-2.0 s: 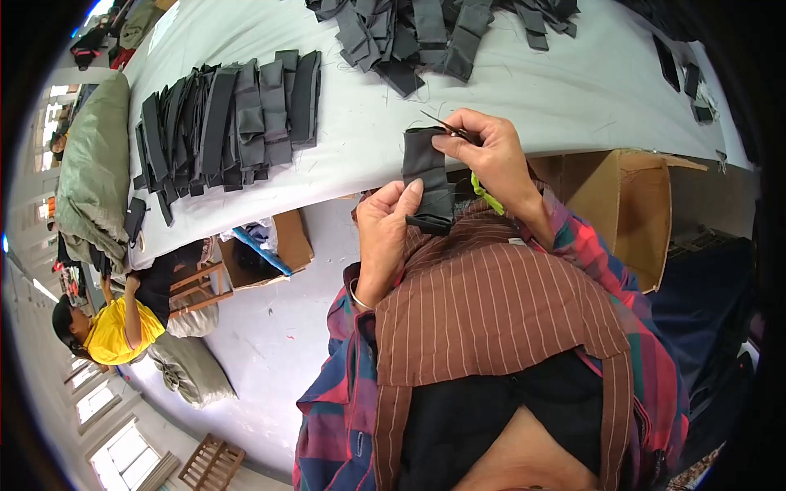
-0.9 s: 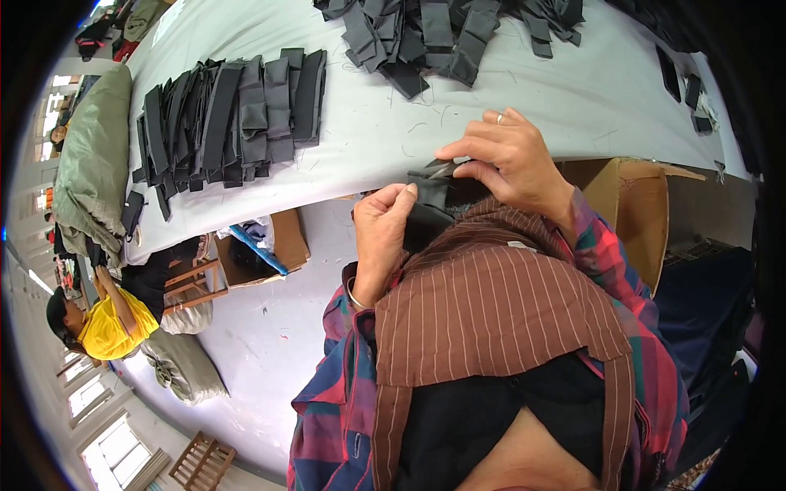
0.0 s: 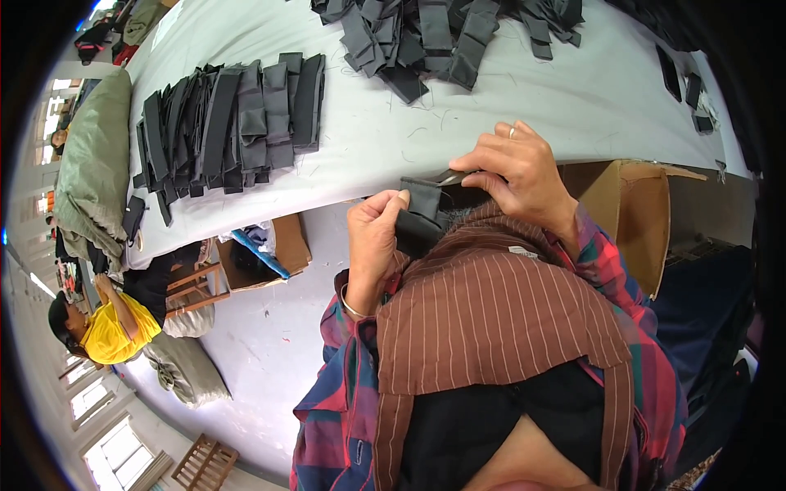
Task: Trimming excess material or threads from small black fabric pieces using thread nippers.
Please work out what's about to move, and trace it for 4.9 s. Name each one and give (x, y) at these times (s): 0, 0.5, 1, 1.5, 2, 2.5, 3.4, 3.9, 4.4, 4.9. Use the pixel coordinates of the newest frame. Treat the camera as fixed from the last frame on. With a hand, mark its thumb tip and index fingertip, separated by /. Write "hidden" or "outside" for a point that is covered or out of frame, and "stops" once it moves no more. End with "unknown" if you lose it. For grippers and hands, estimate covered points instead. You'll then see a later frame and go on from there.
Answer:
black thread nippers with green cord: (457, 177) (456, 188) (451, 184) (454, 173) (475, 183) (457, 190) (451, 192) (470, 197) (454, 214) (460, 166)
black fabric strap piece: (419, 214) (418, 216) (414, 216) (417, 219) (391, 161) (396, 168) (404, 171) (419, 165) stops
left hand: (404, 193)/(414, 206) (402, 191)/(414, 202) (398, 190)/(409, 203) (393, 191)/(401, 205) (401, 199)/(375, 193) (409, 201)/(384, 196) (418, 199)/(388, 191) (418, 189)/(391, 172) (407, 185)/(405, 174) (421, 196)/(415, 177)
right hand: (468, 179)/(462, 164) (467, 189)/(464, 177) (462, 187)/(459, 175) (464, 178)/(462, 163) (470, 190)/(457, 177) (464, 196)/(455, 180) (451, 199)/(450, 186) (449, 208)/(447, 199) (462, 214)/(446, 204) (457, 178)/(459, 161)

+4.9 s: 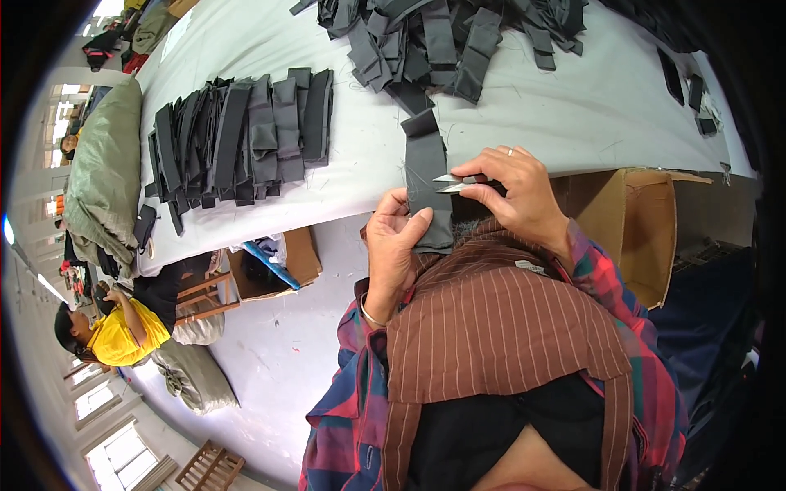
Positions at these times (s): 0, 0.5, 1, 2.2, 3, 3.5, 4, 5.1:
black thread nippers with green cord: (465, 182) (458, 189) (452, 198) (535, 187) (499, 165) (482, 174) (466, 207) (458, 198)
black fabric strap piece: (427, 182) (434, 183) (441, 190) (445, 196) (450, 194) (452, 194) (454, 203) (448, 198)
left hand: (429, 211)/(423, 192) (439, 214)/(430, 194) (444, 219)/(436, 200) (448, 221)/(444, 204) (444, 227)/(442, 205) (444, 231)/(444, 211) (451, 225)/(450, 210) (439, 214)/(439, 201)
right hand: (462, 193)/(465, 176) (461, 196)/(460, 180) (455, 200)/(456, 187) (529, 197)/(531, 187) (477, 172)/(472, 163) (463, 185)/(469, 189) (469, 204)/(457, 194) (460, 206)/(462, 189)

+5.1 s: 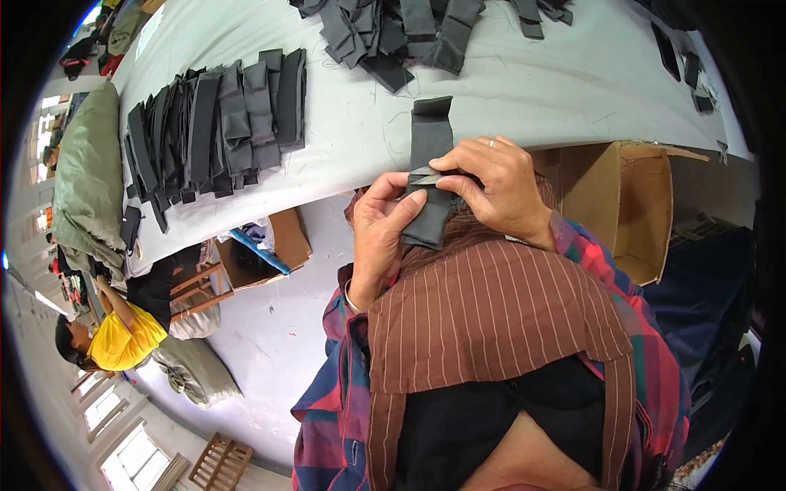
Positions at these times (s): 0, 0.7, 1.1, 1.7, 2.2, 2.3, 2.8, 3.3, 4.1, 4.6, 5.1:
black thread nippers with green cord: (440, 176) (475, 145) (473, 167) (480, 158) (469, 126) (479, 113) (451, 157) (449, 161) (470, 136) (455, 135) (451, 138)
black fabric strap piece: (429, 176) (418, 165) (417, 164) (415, 163) (402, 172) (404, 172) (416, 157) (419, 180) (399, 129) (409, 125) (409, 126)
left hand: (420, 193)/(419, 179) (412, 187)/(410, 170) (406, 189)/(406, 171) (408, 193)/(407, 169) (396, 207)/(393, 180) (401, 204)/(395, 178) (423, 206)/(419, 178) (397, 165)/(402, 138) (399, 123)/(389, 101) (413, 120)/(405, 102) (413, 122)/(407, 103)
right hand: (442, 183)/(443, 166) (459, 156)/(466, 140) (462, 172)/(464, 164) (452, 166)/(459, 162) (446, 131)/(442, 126) (455, 123)/(451, 119) (416, 173)/(421, 120) (427, 189)/(416, 125) (459, 144)/(459, 122) (457, 141)/(457, 130) (459, 140)/(457, 134)

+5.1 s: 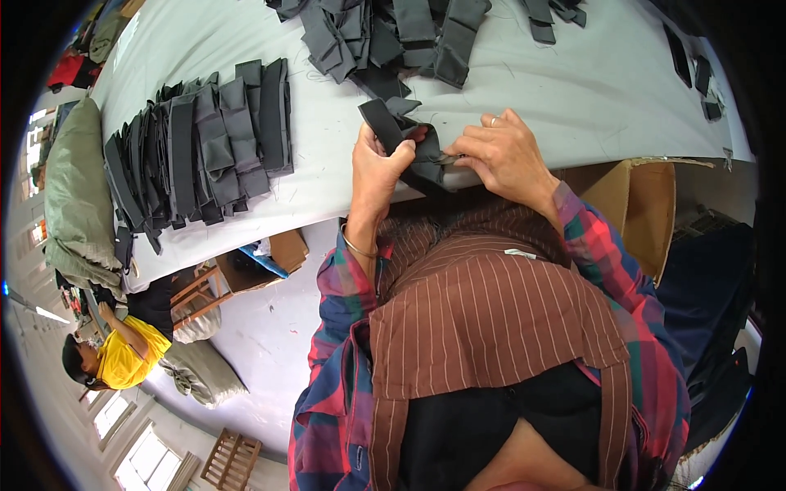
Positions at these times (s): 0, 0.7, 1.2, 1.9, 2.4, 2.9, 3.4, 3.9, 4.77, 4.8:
black thread nippers with green cord: (452, 158) (446, 154) (444, 160) (468, 151) (479, 153) (467, 172) (455, 147) (430, 170) (456, 136) (455, 143)
black fabric strap piece: (407, 145) (405, 141) (402, 141) (386, 162) (367, 235) (350, 275) (394, 278) (388, 275) (402, 252) (403, 256)
left hand: (411, 142)/(404, 118) (409, 143)/(399, 118) (409, 143)/(401, 118) (386, 163)/(375, 131) (352, 186)/(354, 152) (352, 197)/(347, 158) (387, 198)/(389, 169) (389, 179)/(380, 148) (399, 179)/(385, 141) (397, 176)/(384, 140)
right hand: (461, 161)/(459, 154) (452, 160)/(450, 151) (450, 162)/(444, 154) (470, 156)/(457, 147) (482, 161)/(471, 149) (451, 194)/(441, 161) (434, 180)/(409, 139) (417, 211)/(383, 178) (438, 185)/(412, 151) (440, 187)/(413, 156)

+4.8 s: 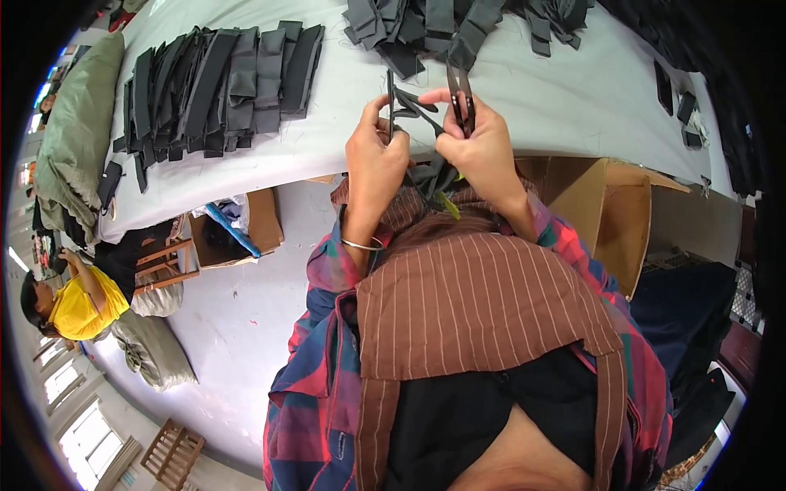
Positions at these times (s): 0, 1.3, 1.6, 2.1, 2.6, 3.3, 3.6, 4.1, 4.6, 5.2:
black thread nippers with green cord: (462, 98) (465, 105) (478, 101) (482, 103) (510, 120) (490, 119) (477, 107) (498, 71) (384, 2) (445, 79)
black fabric strap piece: (419, 145) (370, 142) (156, 65) (153, 98) (149, 90) stops
black fabric strap piece: hidden (368, 20) (368, 20) (368, 20) (368, 20) (357, 30) (377, 9) outside (338, 54) (373, 124)
left hand: (404, 131)/(396, 103) (349, 113)/(375, 96) (166, 56)/(138, 51) (186, 52)/(175, 41) (395, 25)/(381, 11) (361, 36)/(353, 29) (368, 36)/(353, 16) (366, 8)/outside (344, 50)/(344, 43) (357, 105)/(380, 93)
right hand: (443, 135)/(425, 104) (457, 112)/(454, 95) (468, 105)/(464, 95) (472, 108)/(469, 101) (501, 122)/(496, 115) (479, 120)/(474, 112) (464, 112)/(464, 100) (485, 78)/(481, 62) (389, 3)/outside (439, 87)/(428, 75)

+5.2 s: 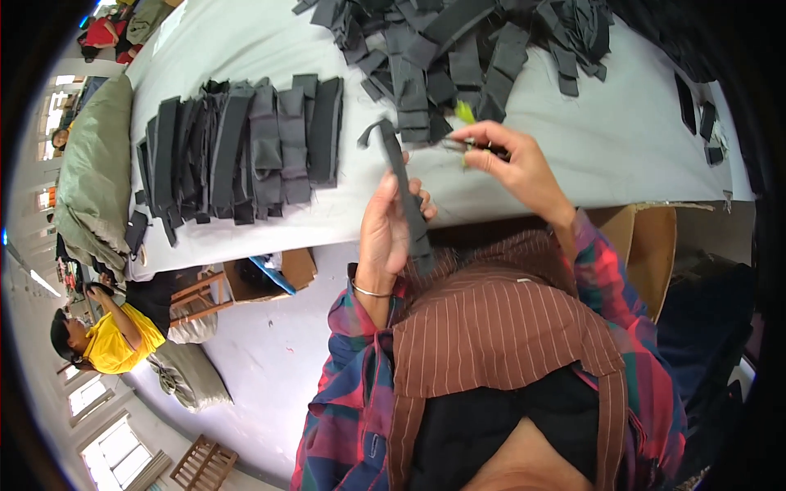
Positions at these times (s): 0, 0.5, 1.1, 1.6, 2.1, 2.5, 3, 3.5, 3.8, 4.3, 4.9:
black thread nippers with green cord: (475, 146) (469, 199) (493, 219) (477, 177) (489, 205) (483, 233) (476, 195) (481, 190) (482, 192) stops
black fabric strap piece: (403, 194) (424, 236) (417, 240) (456, 248) (424, 170) (412, 174) (411, 179) (418, 183) (420, 186) (424, 183) hidden
left hand: (386, 178)/(408, 157) (412, 210)/(441, 210) (377, 213)/(432, 222) (434, 212)/(474, 237) (436, 220)/(441, 169) (432, 222)/(436, 169) (432, 217)/(431, 188) (435, 228)/(440, 198) (431, 231)/(441, 207) (441, 231)/(446, 203) unknown
right hand: (469, 156)/(457, 140) (467, 208)/(459, 192) (481, 230)/(475, 210) (463, 187)/(467, 166) (467, 211)/(467, 215) (463, 244)/(457, 248) (474, 208)/(468, 184) (477, 196)/(476, 183) (478, 199)/(475, 187) stops

